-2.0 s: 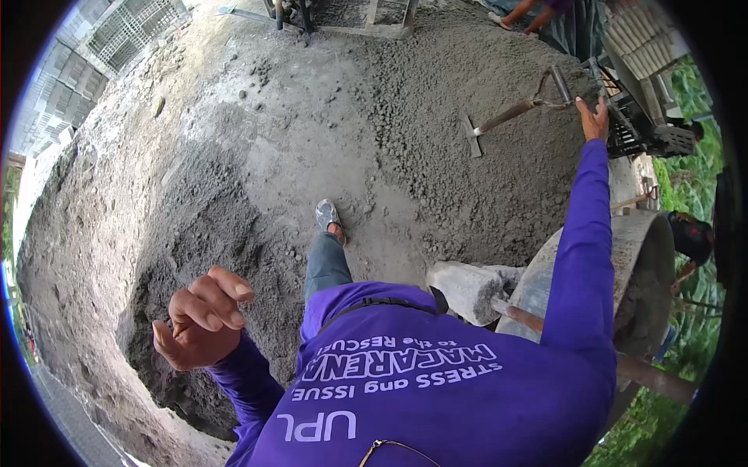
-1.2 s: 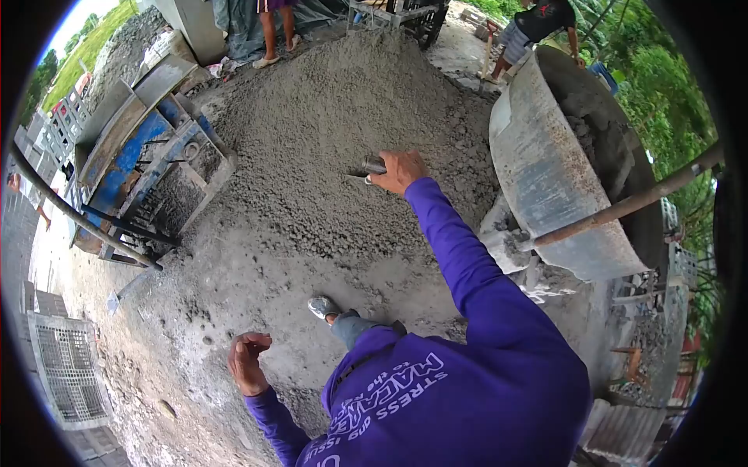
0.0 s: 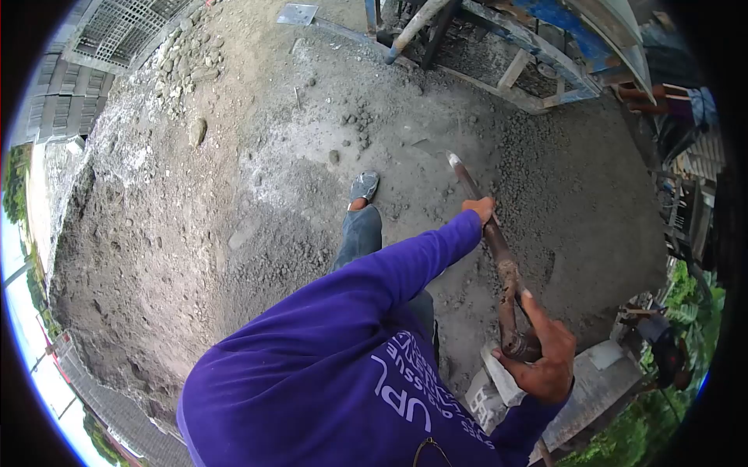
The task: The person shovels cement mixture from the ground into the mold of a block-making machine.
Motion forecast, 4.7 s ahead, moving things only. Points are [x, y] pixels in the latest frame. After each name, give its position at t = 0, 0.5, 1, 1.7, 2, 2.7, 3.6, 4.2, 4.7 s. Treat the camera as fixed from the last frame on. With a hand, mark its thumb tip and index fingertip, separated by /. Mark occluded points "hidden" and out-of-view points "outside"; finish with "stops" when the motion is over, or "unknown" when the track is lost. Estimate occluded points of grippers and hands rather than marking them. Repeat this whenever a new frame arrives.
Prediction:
metal D-handle shovel: [482, 214] [316, 102] [377, 151] [431, 159] [496, 167] [541, 176] [461, 203] [446, 231] [473, 317]
left hand: [492, 197]/[491, 210] [325, 100]/[324, 108] [391, 159]/[391, 164] [444, 176]/[439, 182] [507, 183]/[500, 184] [553, 191]/[546, 192] [465, 221]/[459, 222] [441, 244]/[431, 247] [475, 331]/[468, 334]
right hand: [497, 356]/[531, 294] [341, 164]/[311, 147] [392, 259]/[359, 208] [426, 266]/[422, 203] [471, 272]/[472, 224] [564, 263]/[570, 231] [447, 308]/[455, 266] [391, 294]/[427, 264] [432, 373]/[473, 359]

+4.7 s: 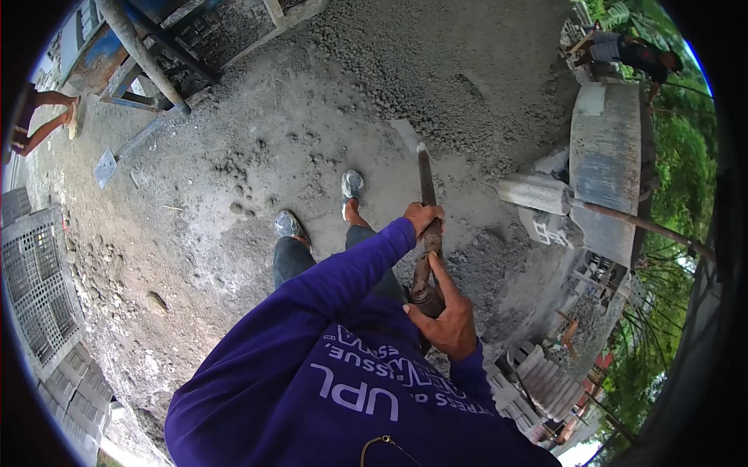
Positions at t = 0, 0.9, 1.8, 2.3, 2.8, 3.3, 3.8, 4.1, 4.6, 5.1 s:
metal D-handle shovel: [429, 201] [482, 158] [416, 133] [395, 123] [377, 125] [316, 138] [276, 156] [236, 191] [218, 204] [271, 217]
left hand: [442, 211]/[441, 218] [484, 179]/[482, 184] [423, 155]/[424, 164] [411, 146]/[412, 155] [403, 147]/[404, 157] [357, 153]/[361, 163] [318, 155]/[322, 163] [283, 178]/[292, 183] [234, 198]/[241, 197] [301, 203]/[308, 203]
right hand: [414, 304]/[436, 254] [502, 219]/[516, 181] [399, 191]/[416, 154] [373, 181]/[390, 141] [357, 196]/[378, 146] [330, 220]/[353, 160] [253, 239]/[267, 179] [247, 281]/[241, 211] [290, 265]/[247, 262] [373, 311]/[307, 282]

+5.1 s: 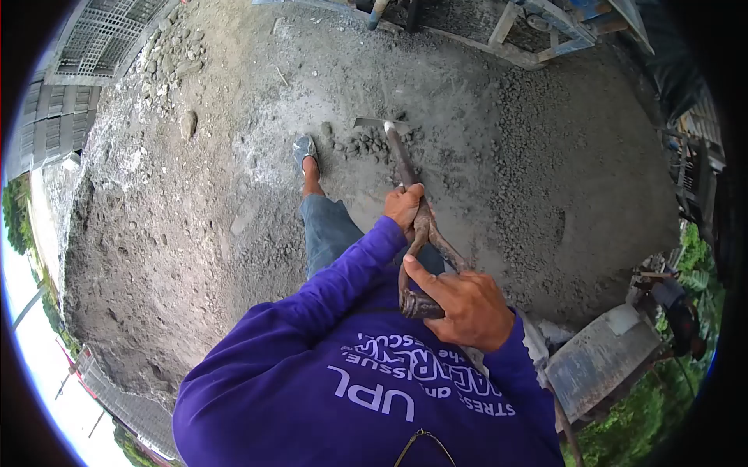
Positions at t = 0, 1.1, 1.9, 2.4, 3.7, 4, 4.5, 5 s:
metal D-handle shovel: [407, 175] [372, 83] [517, 189] [485, 223] [466, 225] [414, 197] [283, 153] [384, 235]
left hand: [421, 186]/[422, 191] [388, 110]/[389, 115] [508, 177]/[506, 181] [492, 228]/[484, 234] [480, 237]/[466, 241] [424, 199]/[414, 205] [290, 147]/[289, 151] [374, 243]/[365, 242]
right hand: [423, 317]/[413, 255] [330, 194]/[329, 130] [565, 316]/[578, 280] [556, 295]/[556, 300] [553, 303]/[554, 304] [497, 250]/[501, 255] [341, 227]/[347, 230] [326, 337]/[333, 332]

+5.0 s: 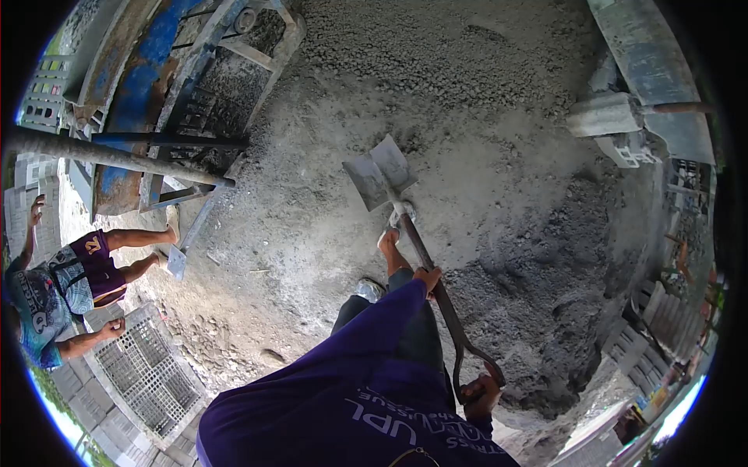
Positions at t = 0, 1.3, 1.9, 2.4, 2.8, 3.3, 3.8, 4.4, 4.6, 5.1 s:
metal D-handle shovel: [425, 263] [439, 100] [412, 90] outside hidden outside outside [447, 47] [431, 3] hidden
left hand: [435, 269]/[430, 276] [435, 113]/[427, 122] [417, 86]/[415, 88] outside unknown
right hand: [483, 379]/[486, 366] [475, 172]/[475, 174] [448, 186]/[446, 190] [528, 138]/[520, 138] unknown

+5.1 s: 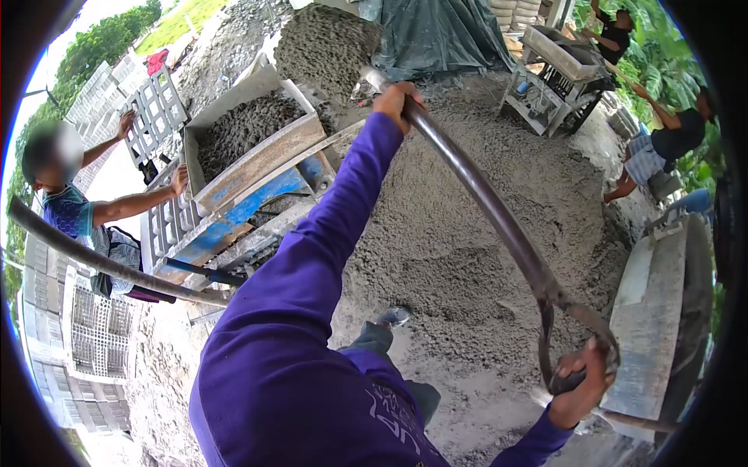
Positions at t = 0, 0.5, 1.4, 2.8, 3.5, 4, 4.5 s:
metal D-handle shovel: [432, 134] [430, 291] [453, 382] [300, 175] [427, 433] [426, 348] [412, 351]
left hand: [410, 89]/[410, 93] [411, 218]/[410, 221] [458, 372]/[457, 373] [293, 110]/[295, 114] [432, 431]/[430, 431] [431, 340]/[429, 340] [421, 343]/[418, 342]
right hand: [588, 351]/[581, 356] [468, 406]/[476, 410] [434, 460]/[433, 461] [392, 364]/[402, 364] outside [409, 427]/[409, 428] [384, 451]/[381, 453]

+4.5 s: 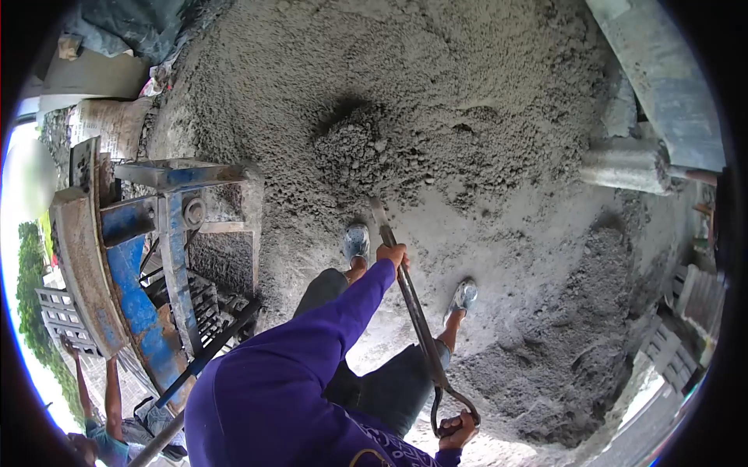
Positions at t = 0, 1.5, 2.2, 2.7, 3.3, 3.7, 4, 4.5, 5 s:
metal D-handle shovel: [400, 271] [179, 419] [378, 269] [365, 270] [267, 328] [67, 332] [97, 335] [145, 214] [592, 251]
left hand: [405, 247]/[401, 248] [111, 356]/[121, 347] [385, 253]/[382, 256] [364, 243]/[362, 247] [243, 312]/[243, 319] [48, 322]/[58, 326] [82, 321]/[88, 331] [93, 199]/[103, 187] [604, 236]/[605, 244]
right hand: [465, 412]/[462, 418] [427, 456]/[439, 455] [448, 380]/[450, 385] [424, 361]/[423, 365] outside [275, 420]/[278, 427] [270, 375]/[268, 389] [522, 225]/[513, 226] [649, 384]/[646, 387]

